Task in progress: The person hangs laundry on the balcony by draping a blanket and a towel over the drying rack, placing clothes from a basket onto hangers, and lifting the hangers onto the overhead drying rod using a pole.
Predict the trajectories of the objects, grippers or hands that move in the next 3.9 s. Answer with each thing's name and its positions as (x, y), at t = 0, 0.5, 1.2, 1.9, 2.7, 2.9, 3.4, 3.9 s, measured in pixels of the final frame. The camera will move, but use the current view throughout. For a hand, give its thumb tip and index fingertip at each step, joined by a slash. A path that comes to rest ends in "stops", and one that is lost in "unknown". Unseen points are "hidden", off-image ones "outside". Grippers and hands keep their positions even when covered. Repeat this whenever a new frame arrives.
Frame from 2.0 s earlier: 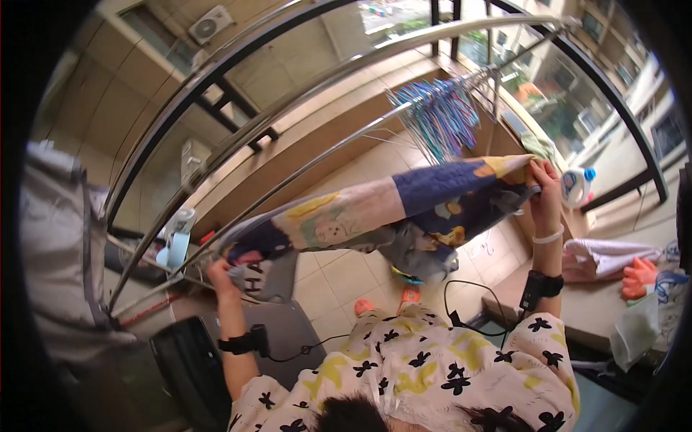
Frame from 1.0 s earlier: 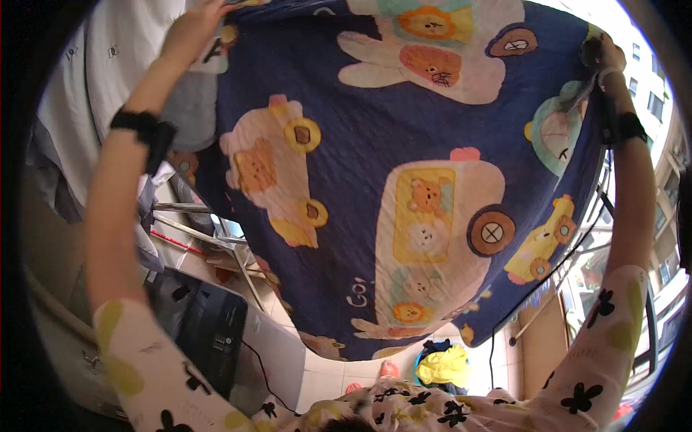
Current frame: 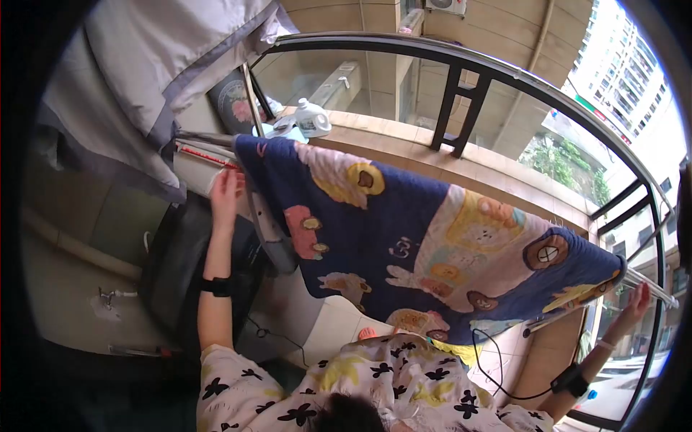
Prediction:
navy cartoon-print blanket: (422, 238) (430, 222) (431, 228) (388, 187) (406, 214) (411, 204) (424, 199) (424, 199)
left hand: (232, 173)/(237, 172) (262, 164)/(268, 162) (202, 103)/(205, 111) (173, 109)/(170, 116) (185, 110)/(185, 118) (178, 105)/(183, 115) (231, 140)/(225, 137) (420, 299)/(419, 295)
right hand: (641, 288)/(645, 280) (627, 290)/(622, 280) (621, 279)/(614, 270) (619, 211)/(617, 213) (605, 230)/(592, 224) (621, 222)/(612, 220) (551, 321)/(547, 324) (437, 375)/(429, 380)

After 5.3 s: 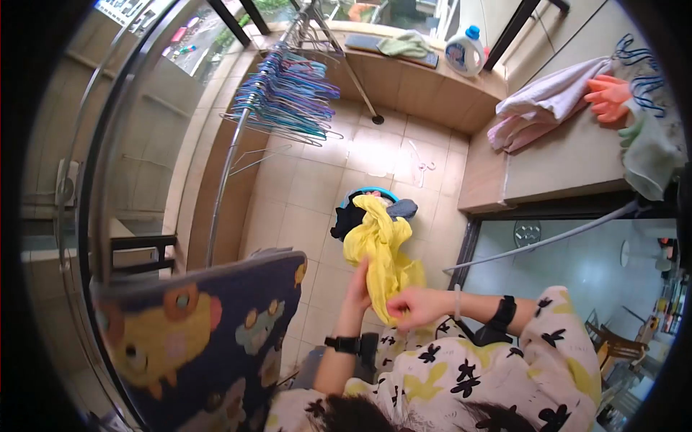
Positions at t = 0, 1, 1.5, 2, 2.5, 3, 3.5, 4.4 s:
yellow shirt: (382, 254) (378, 203) (333, 177) (358, 250) (370, 206) (393, 172) (367, 167) (374, 266)
left hand: (367, 258)/(384, 256) outside unknown
right hand: (399, 320)/(402, 316) outside (572, 312)/(633, 316) unknown

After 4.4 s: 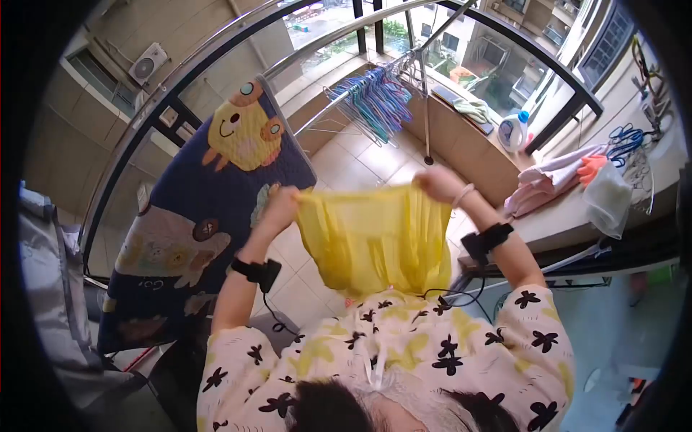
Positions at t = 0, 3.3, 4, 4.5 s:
yellow shirt: (373, 238) (294, 217) (250, 263) (270, 265)
pale pink clothes hanger: hidden (359, 117) (351, 253) (327, 273)
left hand: (302, 202)/(301, 202) (249, 251)/(246, 251) (238, 226)/(244, 222) (253, 237)/(265, 235)
right hand: (420, 186)/(416, 186) (354, 125)/(354, 127) (385, 261)/(375, 258) (328, 263)/(325, 232)

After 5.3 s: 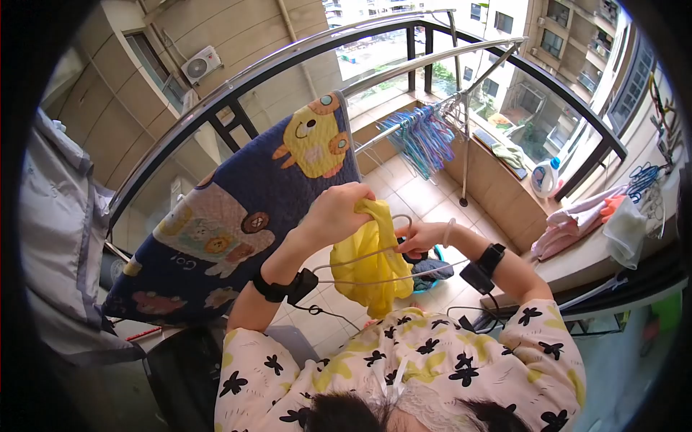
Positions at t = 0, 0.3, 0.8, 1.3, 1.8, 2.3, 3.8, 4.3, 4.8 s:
yellow shirt: (370, 259) (370, 248) (403, 238) (422, 205) (389, 204) (434, 211) (415, 200) (412, 207) (423, 206)
pale pink clothes hanger: (398, 257) (430, 244) (452, 221) (477, 198) (471, 171) (435, 200) (415, 172) (430, 159) (436, 155)
left hand: (370, 213)/(368, 199) (353, 215)/(337, 208) (402, 305)/(401, 284) (402, 178)/(384, 175) (387, 150)/(365, 151) (372, 194)/(357, 191) (365, 193)/(352, 199) (381, 193)/(369, 198) (373, 196)/(363, 198)
right hand: (398, 252)/(384, 246) (419, 238)/(425, 242) (439, 201)/(446, 196) (489, 190)/(490, 185) (425, 254)/(413, 246) (494, 187)/(492, 191) (453, 141)/(456, 141) (431, 139)/(428, 135) (429, 135)/(433, 138)

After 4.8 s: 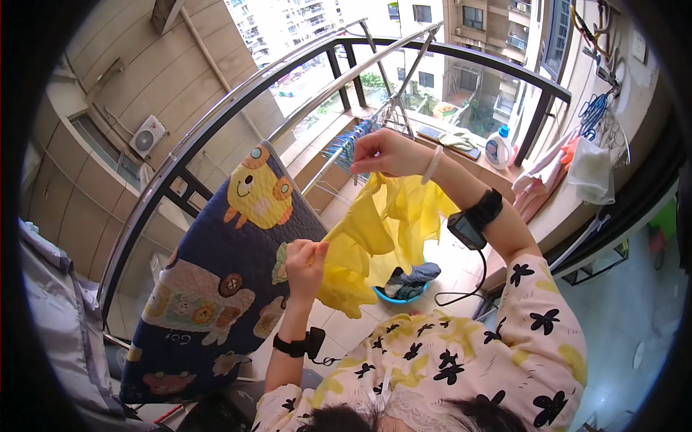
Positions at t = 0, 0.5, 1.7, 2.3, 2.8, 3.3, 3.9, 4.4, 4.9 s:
yellow shirt: (373, 238) (391, 219) (388, 135) (319, 151) (194, 22) (143, 9) hidden outside outside
pale pink clothes hanger: (370, 184) (394, 162) (357, 55) (283, 23) hidden hidden hidden hidden hidden
gray forked clothes pole: (564, 251) (564, 251) (431, 210) (380, 150) (192, 30) (110, 19) hidden (150, 2) outside
left hand: (324, 242)/(316, 246) (337, 212)/(320, 225) (265, 137)/(233, 165) (200, 178)/(151, 174) (383, 270)/(357, 268) unknown
right hand: (355, 169)/(361, 170) (427, 140)/(420, 127) (435, 249)/(439, 246) (391, 201)/(397, 206) outside unknown

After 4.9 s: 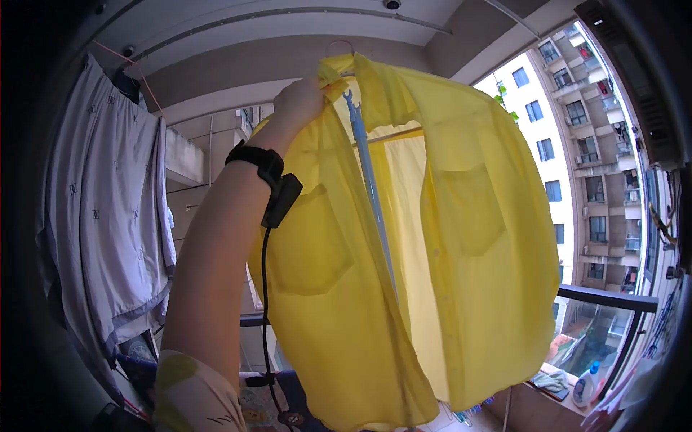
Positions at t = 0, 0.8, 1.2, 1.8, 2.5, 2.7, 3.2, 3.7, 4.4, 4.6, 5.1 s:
yellow shirt: (388, 244) (388, 239) (391, 243) (429, 237) (420, 213) (374, 191) (215, 151) (196, 105) (178, 95) (170, 105) (153, 113)
pale pink clothes hanger: (355, 104) (357, 102) (360, 86) (369, 92) (389, 89) (331, 64) (243, 34) (169, 41) hidden hidden hidden
gray forked clothes pole: (406, 258) (432, 272) (436, 263) (432, 264) (432, 260) (403, 251) (278, 210) (184, 223) (186, 188) (183, 207) (178, 250)

